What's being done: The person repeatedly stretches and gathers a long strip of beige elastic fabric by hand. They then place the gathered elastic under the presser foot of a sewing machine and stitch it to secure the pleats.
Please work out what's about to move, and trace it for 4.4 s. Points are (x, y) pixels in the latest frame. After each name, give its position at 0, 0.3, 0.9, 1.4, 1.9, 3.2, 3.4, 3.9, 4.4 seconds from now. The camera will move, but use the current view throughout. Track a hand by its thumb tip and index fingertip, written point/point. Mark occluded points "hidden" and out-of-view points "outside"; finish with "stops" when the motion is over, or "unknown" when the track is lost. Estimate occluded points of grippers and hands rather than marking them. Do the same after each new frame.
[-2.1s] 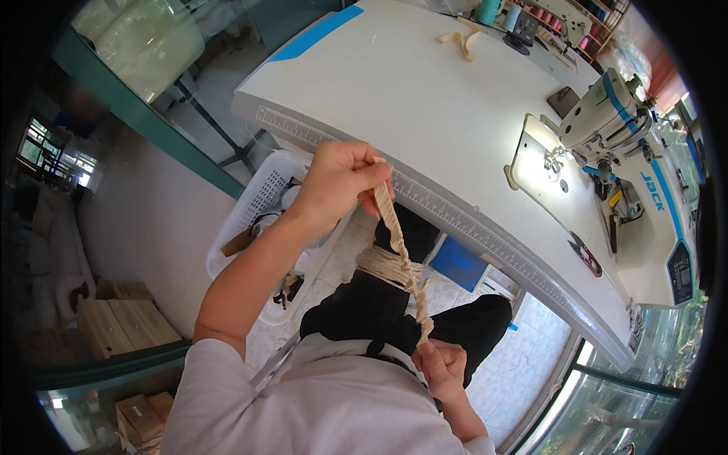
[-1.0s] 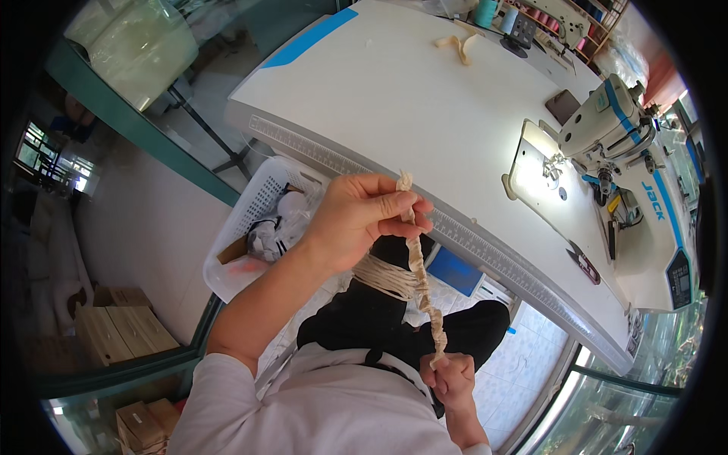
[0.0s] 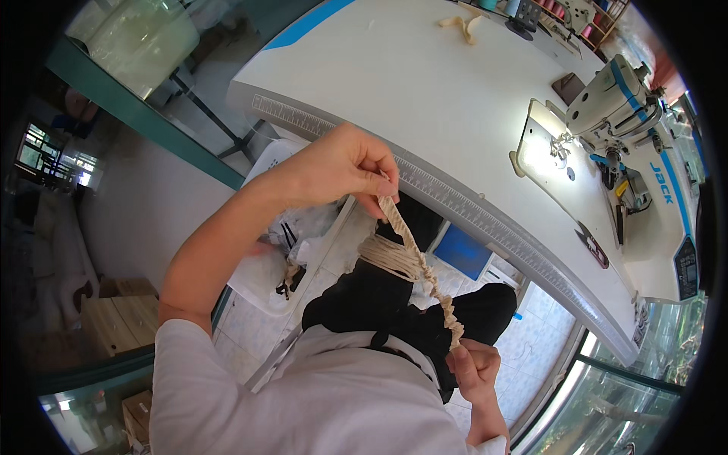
beige fabric strip: (424, 266) (421, 271) (420, 278) (424, 275) (418, 299) (405, 287) (359, 258) (420, 278) (379, 218)
thin metal loop turner: hidden hidden hidden hidden hidden (498, 339) (467, 323) (478, 311) (489, 303)
left hand: (393, 189)/(392, 192) (381, 193)/(382, 198) (373, 205)/(397, 186) (367, 189)/(385, 182) (317, 196)/(326, 196) (312, 222)/(311, 220) (270, 202)/(272, 201) (423, 270)/(441, 262) (338, 191)/(337, 196)
right hand: (458, 347)/(456, 371) (457, 349)/(458, 372) (462, 355)/(464, 379) (481, 354)/(486, 376) (488, 358)/(503, 374) (512, 349)/(525, 372) (518, 353)/(530, 376) (543, 352)/(557, 374) (559, 353)/(564, 379)

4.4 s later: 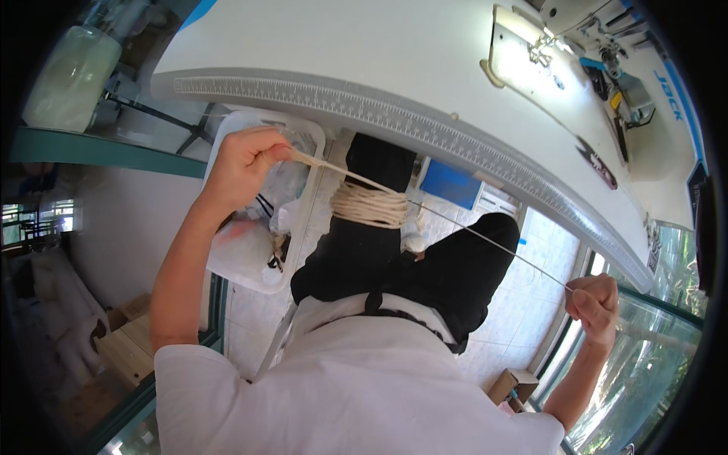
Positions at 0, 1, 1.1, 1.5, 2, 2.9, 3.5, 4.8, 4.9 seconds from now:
beige fabric strip: (336, 168) (472, 238) (470, 231) (471, 262) (441, 288) (500, 255) (386, 218) hidden hidden
thin metal loop turner: (489, 241) (481, 42) (481, 42) (481, 42) (481, 42) (481, 42) (481, 42) (495, 24) (487, 23)
left hand: (287, 150)/(287, 156) (450, 236)/(454, 264) (450, 235)/(453, 264) (450, 272)/(434, 294) (361, 272)/(340, 292) (325, 227)/(323, 232) (276, 184)/(285, 185) outside outside
right hand: (577, 293)/(584, 320) (506, 240)/(475, 238) (505, 240)/(475, 258) (532, 242)/(530, 254) (565, 296)/(564, 295) (507, 271)/(501, 279) (484, 257)/(478, 260) (514, 88)/(525, 93) (509, 86)/(519, 92)

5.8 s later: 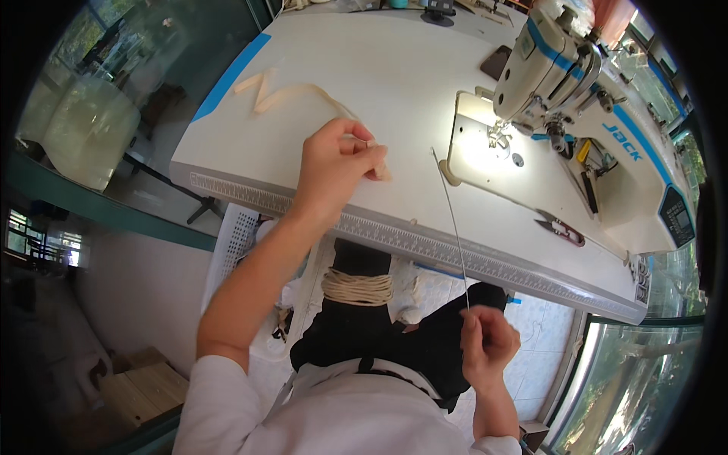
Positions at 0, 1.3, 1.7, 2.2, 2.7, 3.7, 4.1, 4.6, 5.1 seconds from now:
beige fabric strip: (309, 88) (302, 112) (304, 114) (306, 119) (346, 156) (376, 255) (365, 286) (375, 305) (373, 320)
thin metal loop turner: (456, 231) (421, 281) (419, 284) (417, 285) hidden hidden hidden hidden hidden
left hand: (384, 149)/(374, 145) (376, 202)/(376, 174) (377, 204)/(375, 176) (379, 212)/(379, 184) (364, 316)/(360, 309) (363, 333)/(349, 343) (332, 304)/(334, 309) (378, 312)/(371, 314) (382, 288)/(391, 285)
right hand: (470, 314)/(468, 315) (447, 348)/(447, 348) (447, 348)/(448, 350) (445, 347)/(446, 348) (366, 330)/(365, 333) (395, 294)/(377, 298) (351, 322)/(341, 325) (383, 284)/(372, 285) (381, 291)/(368, 309)

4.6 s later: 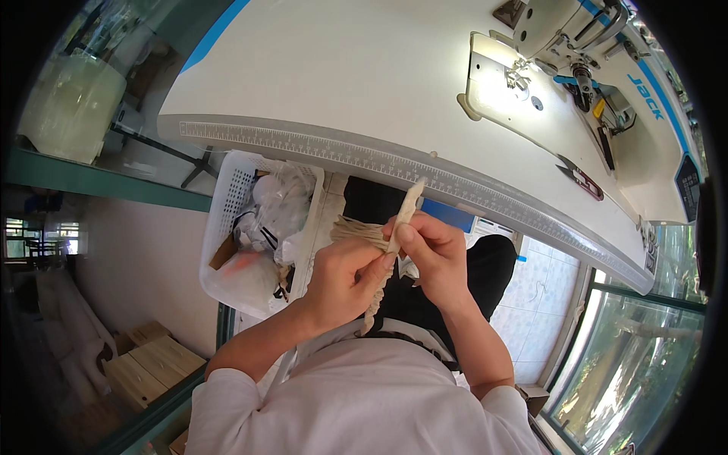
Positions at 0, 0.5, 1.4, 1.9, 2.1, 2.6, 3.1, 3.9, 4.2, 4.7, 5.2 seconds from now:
beige fabric strip: (390, 253) (389, 269) (383, 230) (388, 236) (389, 237) (391, 235) (388, 235) (399, 255) (396, 250) (398, 263) (395, 270)
left hand: (394, 260)/(386, 263) (402, 230)/(410, 228) (359, 149)/(363, 157) (368, 155)/(378, 142) (369, 155)/(381, 150) (369, 157)/(383, 145) (352, 146)/(364, 134) (363, 185)/(366, 188) (344, 174)/(346, 180) (335, 220)/(334, 224) (326, 201)/(331, 192)
right hand: (400, 228)/(386, 229) (397, 236)/(383, 257) (401, 303)/(396, 317) (394, 307)/(400, 331) (393, 305)/(400, 332) (395, 308)/(404, 337) (414, 310)/(420, 341) (440, 324)/(446, 356) (440, 322)/(446, 353) (457, 321)/(463, 347) (472, 319)/(472, 345)

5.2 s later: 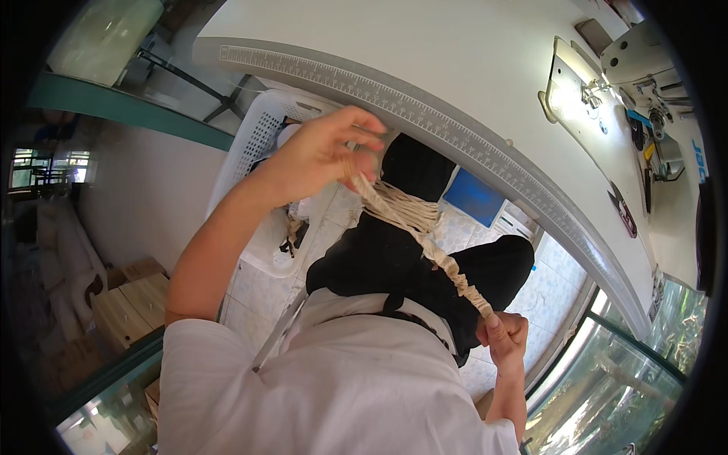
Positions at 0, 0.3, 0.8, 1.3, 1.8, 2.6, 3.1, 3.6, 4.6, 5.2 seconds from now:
beige fabric strip: (432, 250) (435, 251) (416, 249) (404, 246) (452, 266) (366, 234) (507, 303) (522, 273) (455, 310) (460, 271)
thin metal loop turner: hidden hidden hidden hidden hidden (473, 282) (577, 182) (592, 96) hidden hidden
left hand: (375, 160)/(383, 151) (365, 191)/(372, 196) (338, 175)/(347, 159) (286, 175)/(289, 175) (380, 235)/(386, 236) (338, 184)/(364, 173) (489, 297)/(480, 302) (521, 272)/(507, 297) (394, 293)/(369, 311) (451, 270)/(442, 280)
right hand: (492, 316)/(483, 343) (494, 317)/(486, 344) (492, 302)/(491, 332) (516, 321)/(517, 349) (542, 305)/(546, 338) (548, 324)/(555, 352) (587, 256)/(584, 298) (541, 260)/(512, 261) (564, 318)/(557, 323) (471, 278)/(466, 265)

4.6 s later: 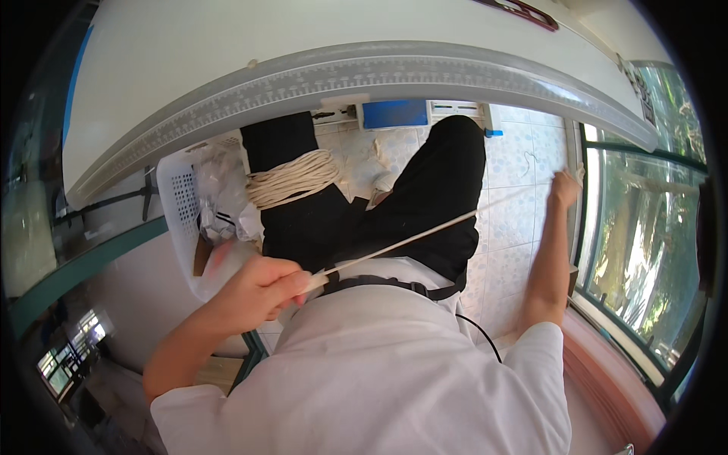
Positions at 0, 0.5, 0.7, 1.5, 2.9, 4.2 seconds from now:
beige fabric strip: (427, 233) (369, 207) (410, 179) (414, 208) (378, 186) (367, 232)
left hand: (310, 273)/(299, 303) (348, 216)/(353, 230) (359, 216)/(368, 208) (377, 213)/(383, 192) (302, 203)/(313, 221) (344, 206)/(366, 210)
right hand: (563, 171)/(558, 179) (389, 206)/(380, 193) (377, 212)/(382, 213) (436, 211)/(436, 216) (421, 193)/(425, 204) (368, 193)/(360, 182)

